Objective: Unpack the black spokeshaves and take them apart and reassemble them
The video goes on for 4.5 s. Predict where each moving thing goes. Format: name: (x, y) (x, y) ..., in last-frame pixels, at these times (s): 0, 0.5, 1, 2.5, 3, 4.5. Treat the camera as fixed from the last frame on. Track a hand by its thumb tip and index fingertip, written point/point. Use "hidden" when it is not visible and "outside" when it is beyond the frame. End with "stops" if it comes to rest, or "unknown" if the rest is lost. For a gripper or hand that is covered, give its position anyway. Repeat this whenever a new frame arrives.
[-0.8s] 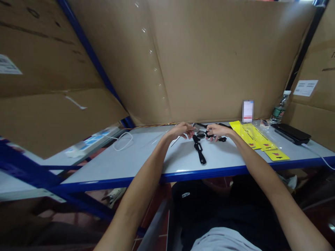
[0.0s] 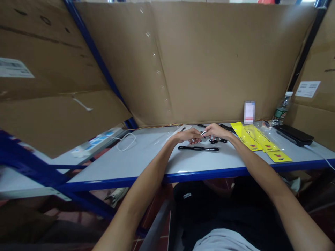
black spokeshave body: (198, 149) (201, 149) (209, 142) (205, 142) stops
flat steel spokeshave blade: (203, 134) (207, 135) (212, 129) (207, 139) (204, 140) hidden
left hand: (205, 138)/(199, 142) (200, 148)/(197, 147) (208, 147)/(203, 142) (204, 144)/(198, 148) stops
right hand: (204, 135)/(204, 136) (207, 132)/(208, 132) (211, 129)/(211, 128) (206, 138)/(206, 137) (206, 139)/(204, 140) (205, 141)/(204, 140)

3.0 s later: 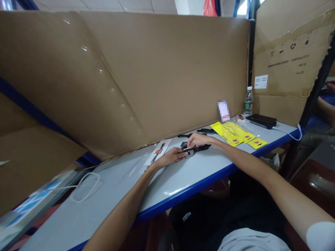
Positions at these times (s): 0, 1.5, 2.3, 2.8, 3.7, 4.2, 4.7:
right hand: (190, 148)/(189, 149) (190, 150)/(188, 149) (197, 135)/(195, 135) (196, 140)/(195, 140) (187, 148)/(187, 151) stops

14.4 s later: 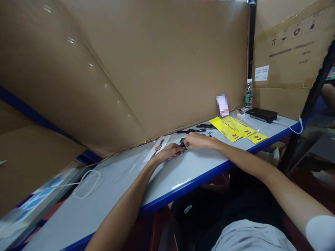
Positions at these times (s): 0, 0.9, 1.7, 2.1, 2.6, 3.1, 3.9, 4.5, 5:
right hand: (190, 146)/(187, 149) (191, 146)/(186, 148) (187, 145)/(185, 148) (189, 147)/(186, 150) (188, 145)/(185, 148) (188, 145)/(185, 148) (188, 145)/(185, 148) (185, 145)/(189, 148) (182, 140)/(191, 146)

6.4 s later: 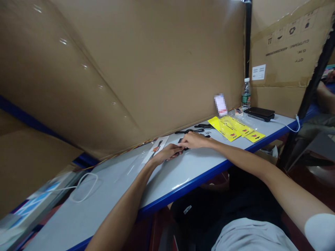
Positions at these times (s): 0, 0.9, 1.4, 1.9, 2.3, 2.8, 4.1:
right hand: (179, 145)/(185, 148) (180, 145)/(186, 148) (181, 145)/(186, 146) (185, 147)/(187, 148) (185, 148)/(188, 151) (193, 147)/(192, 142) (194, 144)/(192, 144)

